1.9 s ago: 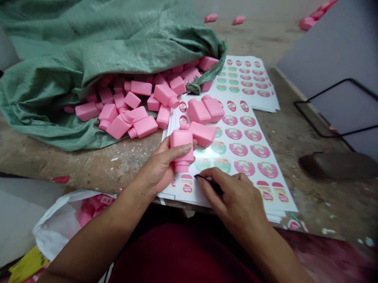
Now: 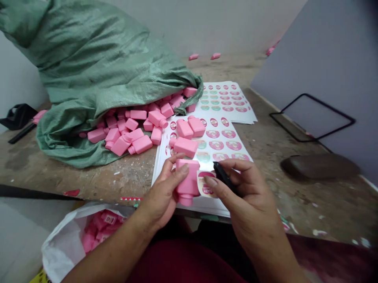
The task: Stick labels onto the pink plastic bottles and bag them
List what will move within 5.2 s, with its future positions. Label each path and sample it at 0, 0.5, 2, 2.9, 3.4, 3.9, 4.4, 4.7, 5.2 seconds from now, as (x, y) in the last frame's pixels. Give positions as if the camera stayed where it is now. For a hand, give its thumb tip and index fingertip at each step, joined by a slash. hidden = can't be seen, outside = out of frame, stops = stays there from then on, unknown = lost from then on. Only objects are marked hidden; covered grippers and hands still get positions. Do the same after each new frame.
black craft knife: (224, 177) (222, 181) (207, 172) (191, 168) (194, 167) (199, 173) (239, 173) (244, 177) (254, 186)
pink plastic bottle: (187, 181) (194, 187) (137, 204) hidden hidden hidden hidden hidden hidden
pink plastic bottle: (185, 146) (185, 146) (185, 146) (185, 146) (185, 146) (185, 146) (188, 149) (183, 154) (192, 184)
pink and cream label: (206, 184) (203, 187) (138, 209) hidden hidden hidden hidden hidden hidden
pink and cream label: (172, 169) (172, 169) (172, 169) (172, 169) (172, 169) (176, 180) (215, 177) (221, 181) (229, 195)
left hand: (188, 163)/(184, 155) (176, 161)/(190, 161) (147, 217)/(145, 189) (167, 147)/(169, 145) (158, 144)/(163, 144) (160, 145)/(162, 144) (199, 161)/(198, 144) (184, 153)/(191, 148) (194, 176)/(197, 168)
right hand: (206, 176)/(217, 167) (205, 178)/(218, 168) (193, 170)/(196, 160) (186, 163)/(185, 165) (185, 164)/(185, 163) (187, 177)/(185, 175) (217, 170)/(220, 171) (224, 175)/(227, 169) (228, 185)/(229, 176)

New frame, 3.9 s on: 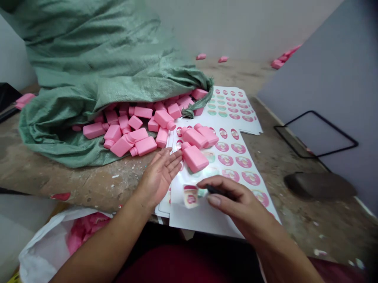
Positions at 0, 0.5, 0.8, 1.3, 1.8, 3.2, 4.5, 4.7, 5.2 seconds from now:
black craft knife: (217, 191) (262, 194) (265, 198) (283, 215) (268, 215) (253, 211) (321, 201) (308, 198) (273, 186)
pink plastic bottle: (194, 158) (199, 158) (192, 162) (206, 201) (220, 212) (215, 209) hidden hidden hidden
pink plastic bottle: (138, 135) (138, 135) (138, 135) (138, 135) (138, 135) (138, 135) (142, 136) (143, 136) (191, 172)
pink and cream label: (191, 197) (234, 197) (239, 200) (254, 223) (242, 222) (229, 215) hidden hidden hidden
left hand: (169, 150)/(170, 150) (212, 174)/(212, 155) (195, 162)/(202, 157) (217, 198)/(212, 183) (223, 209)/(215, 183) (227, 206)/(209, 183) (157, 151)/(158, 143) (153, 149)/(153, 138) (197, 165)/(193, 157)
right hand: (204, 194)/(199, 189) (238, 189)/(237, 188) (244, 195)/(244, 186) (255, 211)/(251, 198) (242, 209)/(241, 198) (232, 205)/(231, 198) (309, 204)/(307, 197) (307, 201)/(302, 196) (267, 191)/(267, 184)

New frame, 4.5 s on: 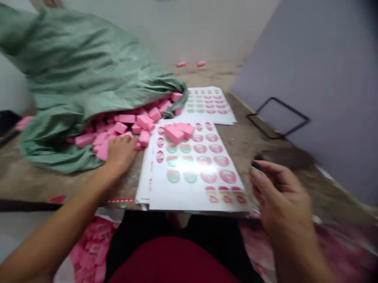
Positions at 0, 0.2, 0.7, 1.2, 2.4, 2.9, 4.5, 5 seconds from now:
black craft knife: (258, 166) (256, 167) (230, 162) (222, 191) (220, 189) (213, 202) (216, 178) (221, 174)
pink plastic bottle: (130, 139) (131, 139) (167, 159) (188, 167) (186, 167) (185, 165) (198, 181) (158, 202)
pink and cream label: (212, 195) (212, 195) (212, 195) (212, 195) (198, 191) (198, 192) (201, 180) (158, 204)
left hand: (141, 150)/(143, 143) (138, 148)/(139, 139) (164, 152)/(166, 149) (195, 165)/(186, 159) (193, 163)/(185, 159) (189, 160)/(183, 158) (203, 175)/(196, 163) (162, 223)/(158, 180)
right hand: (247, 169)/(253, 166) (252, 168)/(255, 168) (225, 166)/(229, 163) (213, 186)/(211, 190) (209, 185)/(209, 189) (205, 200)/(201, 187) (207, 173)/(209, 162) (202, 170)/(207, 160)

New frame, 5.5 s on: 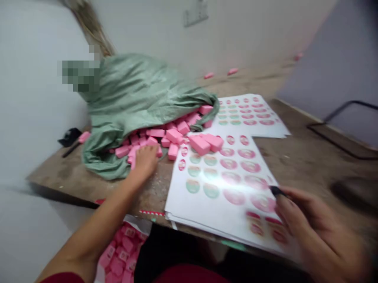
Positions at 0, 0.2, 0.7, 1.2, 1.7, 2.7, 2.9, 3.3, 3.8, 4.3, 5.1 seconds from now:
black craft knife: (279, 193) (286, 219) (290, 230) (288, 229) (291, 228) (337, 232) (306, 212) (290, 210) (276, 211) (277, 204) (321, 218)
pink plastic bottle: (155, 151) (159, 150) (242, 191) (239, 188) (239, 188) (242, 193) (254, 207) (251, 209) (245, 205) (233, 218) hidden
pink and cream label: (255, 224) (255, 224) (255, 224) (255, 224) (255, 223) (293, 227) (270, 212) (257, 209) (251, 205) (234, 214) hidden
left hand: (156, 156)/(159, 147) (164, 154)/(161, 143) (250, 188)/(245, 178) (244, 184)/(239, 174) (244, 186)/(240, 173) (249, 189)/(241, 178) (239, 181)/(250, 184) (230, 181)/(243, 181) (254, 199)/(239, 182) (256, 231)/(229, 191) (179, 150)/(170, 143)
right hand: (272, 197)/(264, 189) (269, 211)/(261, 209) (273, 220)/(266, 219) (274, 218)/(269, 221) (272, 217)/(267, 219) (298, 216)/(302, 220) (275, 206)/(289, 199) (262, 201)/(277, 194) (258, 202)/(257, 192) (251, 197)/(252, 196) (288, 208)/(287, 203)

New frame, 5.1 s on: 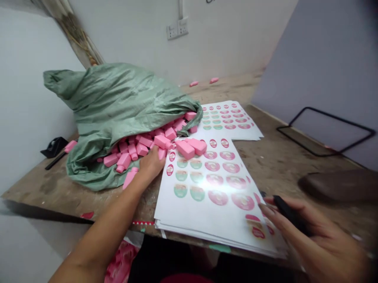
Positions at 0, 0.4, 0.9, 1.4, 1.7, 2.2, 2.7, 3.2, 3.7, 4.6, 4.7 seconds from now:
black craft knife: (289, 214) (293, 219) (293, 236) (290, 234) (292, 231) (370, 271) (268, 223) (257, 218) (261, 214) (249, 208) (250, 206)
pink plastic bottle: (161, 153) (164, 156) (244, 233) (251, 255) (248, 243) (223, 198) (227, 222) (225, 218) (228, 219) (124, 246) (106, 248)
pink and cream label: (256, 226) (256, 226) (256, 226) (256, 226) (258, 226) (299, 238) (242, 225) (232, 219) (234, 216) (125, 252) hidden
left hand: (166, 156)/(157, 149) (165, 154)/(165, 147) (251, 246)/(257, 220) (242, 263)/(263, 237) (253, 258)/(257, 229) (244, 199)/(229, 195) (218, 191)/(225, 192) (206, 184)/(221, 186) (234, 209)/(225, 192) (134, 245)/(141, 223) (121, 248)/(128, 221)
right hand: (262, 206)/(263, 201) (277, 214)/(270, 209) (277, 229)/(267, 224) (274, 223)/(265, 222) (275, 225)/(265, 219) (318, 259)/(295, 234) (245, 216)/(259, 203) (236, 211)/(247, 199) (245, 205)/(247, 193) (229, 201)/(232, 192) (230, 202)/(232, 195)

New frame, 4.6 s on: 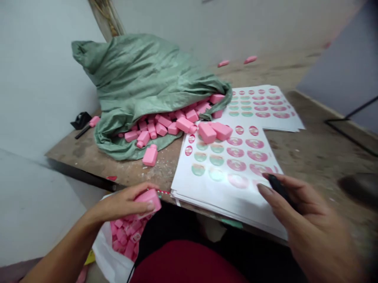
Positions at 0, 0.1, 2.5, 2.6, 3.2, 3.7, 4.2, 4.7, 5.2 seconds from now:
black craft knife: (281, 191) (282, 190) (299, 110) (284, 119) (289, 140) (299, 183) (248, 198) (257, 199) (255, 198)
pink plastic bottle: (148, 204) (132, 202) hidden hidden hidden hidden hidden hidden hidden
pink plastic bottle: (150, 156) (150, 156) (150, 156) (150, 156) (150, 156) (157, 155) (208, 176) (213, 173) (215, 175)
white sticker sheet: (227, 169) (227, 169) (279, 85) (260, 98) (257, 105) stops
left hand: (158, 203)/(162, 189) (146, 204)/(150, 187) unknown
right hand: (259, 182)/(262, 176) (259, 183)/(260, 178) (294, 110)/(302, 107) (283, 120)/(289, 119) unknown

